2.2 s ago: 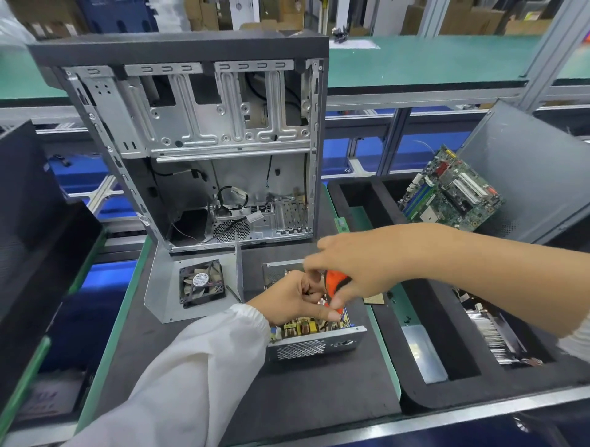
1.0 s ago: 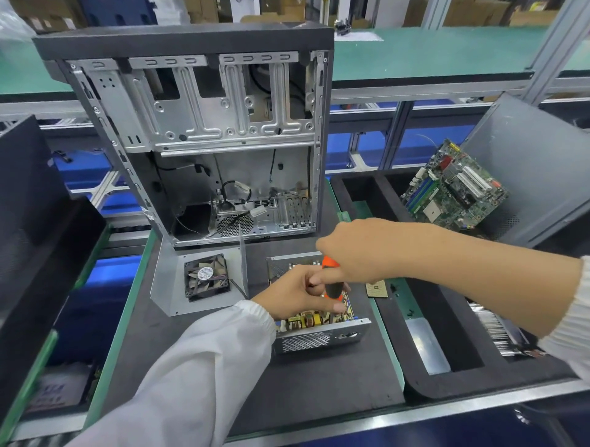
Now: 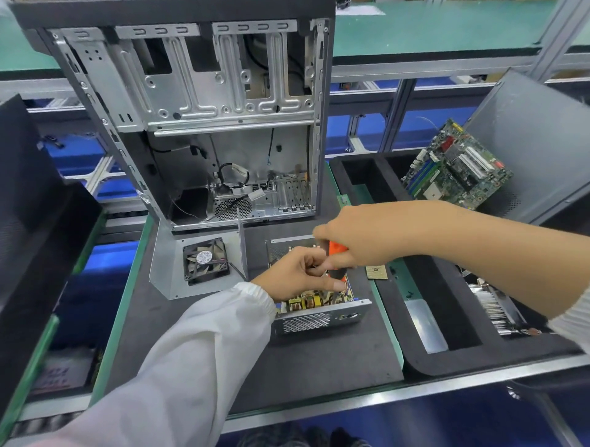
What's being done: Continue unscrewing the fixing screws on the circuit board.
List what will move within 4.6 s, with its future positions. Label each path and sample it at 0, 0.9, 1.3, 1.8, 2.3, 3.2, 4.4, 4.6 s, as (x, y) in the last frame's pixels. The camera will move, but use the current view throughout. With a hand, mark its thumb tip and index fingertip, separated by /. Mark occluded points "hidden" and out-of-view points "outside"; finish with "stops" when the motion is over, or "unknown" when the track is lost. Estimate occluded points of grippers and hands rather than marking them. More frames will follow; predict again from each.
orange and black screwdriver: (337, 264) (340, 219) (343, 214) (385, 227) (405, 238) (407, 244) (376, 240) (389, 244)
left hand: (343, 285)/(326, 279) (292, 265)/(299, 285) (293, 261)/(302, 276) (335, 300)/(340, 296) (325, 290)/(322, 300) (341, 285)/(334, 283) (336, 278)/(328, 289) (337, 275)/(324, 284)
right hand: (319, 266)/(331, 251) (344, 206)/(338, 202) (355, 195)/(351, 196) (391, 204)/(392, 208) (409, 218)/(409, 221) (412, 227)/(411, 227) (369, 228)/(377, 233) (386, 222)/(391, 236)

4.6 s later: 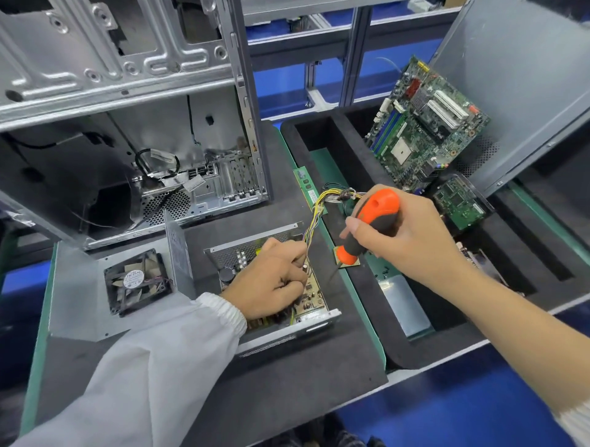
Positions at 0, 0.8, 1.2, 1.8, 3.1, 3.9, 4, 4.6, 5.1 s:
orange and black screwdriver: (354, 243) (343, 256) (336, 260) (338, 261) (323, 259) (323, 260) (326, 261) (338, 265) (333, 260)
left hand: (299, 278)/(285, 293) (295, 277)/(288, 295) (295, 276)/(286, 294) (295, 276)/(287, 293) (332, 285)/(341, 278) (335, 281)/(344, 273) (338, 282)/(340, 271) (348, 285)/(329, 279) (338, 276)/(326, 275)
right hand: (347, 217)/(356, 229) (330, 239)/(346, 244) (318, 245)/(340, 242) (322, 246)/(342, 242) (326, 263)/(309, 243) (322, 260)/(307, 246) (329, 264)/(312, 255) (356, 264)/(325, 254) (342, 258)/(319, 250)

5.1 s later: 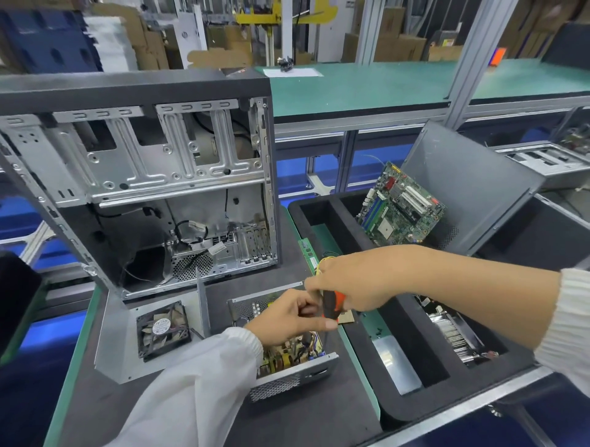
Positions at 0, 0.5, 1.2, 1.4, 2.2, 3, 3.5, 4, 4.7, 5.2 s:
orange and black screwdriver: (331, 308) (335, 307) (323, 295) (327, 304) (338, 284) (364, 243) (361, 293) (352, 289) (332, 265) (325, 262)
left hand: (335, 322)/(325, 322) (331, 316)/(334, 311) (340, 318)/(322, 307) (338, 319)/(337, 304) (302, 299)/(309, 306) (295, 287)/(304, 289) (326, 275)/(310, 270) (304, 268)/(290, 280) (264, 275)/(264, 289) (258, 281)/(251, 298)
right hand: (337, 304)/(320, 298) (342, 294)/(324, 295) (316, 309)/(317, 284) (306, 288)/(325, 281) (329, 267)/(335, 265) (367, 217)/(371, 220) (355, 277)/(367, 272) (336, 278)/(363, 279) (321, 256)/(341, 267) (315, 255)/(328, 265)

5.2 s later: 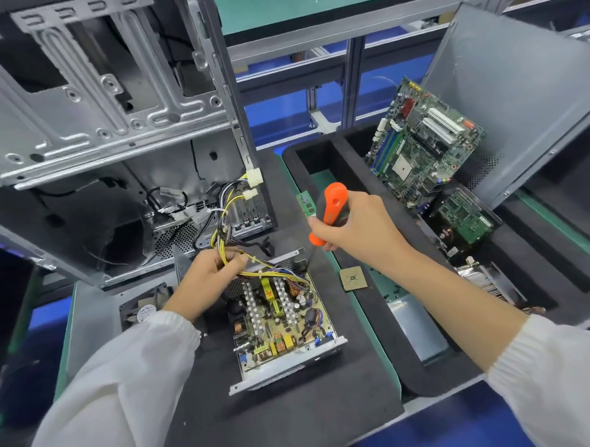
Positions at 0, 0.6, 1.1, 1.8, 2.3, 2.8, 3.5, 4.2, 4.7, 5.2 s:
orange and black screwdriver: (324, 226) (319, 230) (304, 229) (296, 234) (301, 238) (301, 239) (302, 238) (299, 233) stops
left hand: (247, 254)/(242, 274) (245, 253)/(251, 268) (237, 247)/(201, 278) (317, 245)/(316, 237) (317, 253)/(318, 236) (312, 252)/(295, 243) (313, 253)/(293, 247) (313, 255)/(307, 242) (313, 252)/(309, 237) (317, 255)/(308, 244)
right hand: (311, 218)/(329, 229) (307, 220)/(324, 228) (288, 236)/(311, 231) (270, 207)/(296, 192) (285, 223)/(292, 206) (308, 229)/(282, 224) (287, 239)/(282, 222) (284, 215)/(298, 196) (286, 238)/(294, 203) (308, 238)/(303, 218)

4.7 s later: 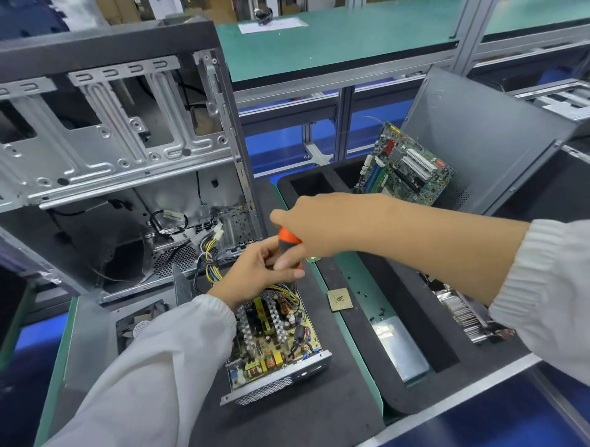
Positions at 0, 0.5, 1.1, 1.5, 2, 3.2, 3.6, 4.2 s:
orange and black screwdriver: (291, 252) (293, 253) (296, 257) (293, 260) (291, 263) (290, 259) (292, 256) (337, 208)
left hand: (303, 272)/(299, 259) (305, 274)/(298, 265) (306, 277)/(303, 263) (300, 273)/(282, 267) (298, 278)/(291, 269) (300, 278)/(298, 263) (298, 274)/(270, 270) (258, 228)/(276, 237)
right hand: (278, 257)/(286, 227) (298, 258)/(294, 240) (273, 255)/(285, 231) (296, 249)/(274, 244) (296, 252)/(274, 253) (273, 257)/(279, 227) (297, 244)/(276, 247) (341, 183)/(341, 182)

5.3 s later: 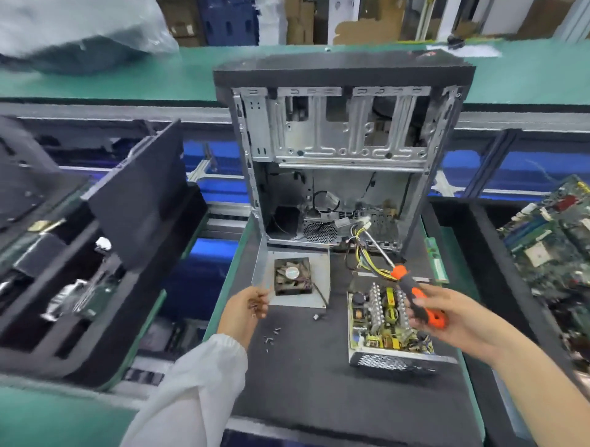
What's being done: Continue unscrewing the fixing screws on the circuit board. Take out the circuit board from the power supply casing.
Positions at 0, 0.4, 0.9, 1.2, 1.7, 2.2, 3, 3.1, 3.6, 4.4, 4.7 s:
orange and black screwdriver: (406, 281) (390, 285) (409, 287) (423, 288) (431, 312) (450, 346) (455, 354) (452, 352) (469, 354) (517, 359) (519, 369)
power supply circuit board with wires: (389, 322) (389, 322) (389, 322) (389, 322) (388, 320) (388, 320) (377, 314) (382, 314) (378, 319) (370, 290) (360, 271)
metal power supply casing: (396, 352) (396, 352) (384, 351) (387, 353) (386, 351) (390, 353) (389, 349) (389, 347) (408, 345) (440, 330) (443, 334)
left hand: (263, 296)/(268, 296) (248, 304)/(275, 316) (264, 311)/(286, 308) (285, 306)/(297, 300) (381, 299)/(366, 312) (384, 292)/(374, 299) (370, 288)/(361, 294) (373, 287)/(364, 293) (371, 294)/(360, 299) (368, 264)/(355, 264) (358, 246)/(342, 248)
right hand: (412, 305)/(401, 296) (385, 303)/(388, 293) (398, 298)/(401, 310) (401, 296)/(406, 294) (419, 307)/(426, 320) (426, 357)/(446, 359) (427, 365)/(451, 362) (426, 365)/(451, 363) (448, 365)/(474, 363) (490, 365)/(513, 370) (493, 375)/(518, 377)

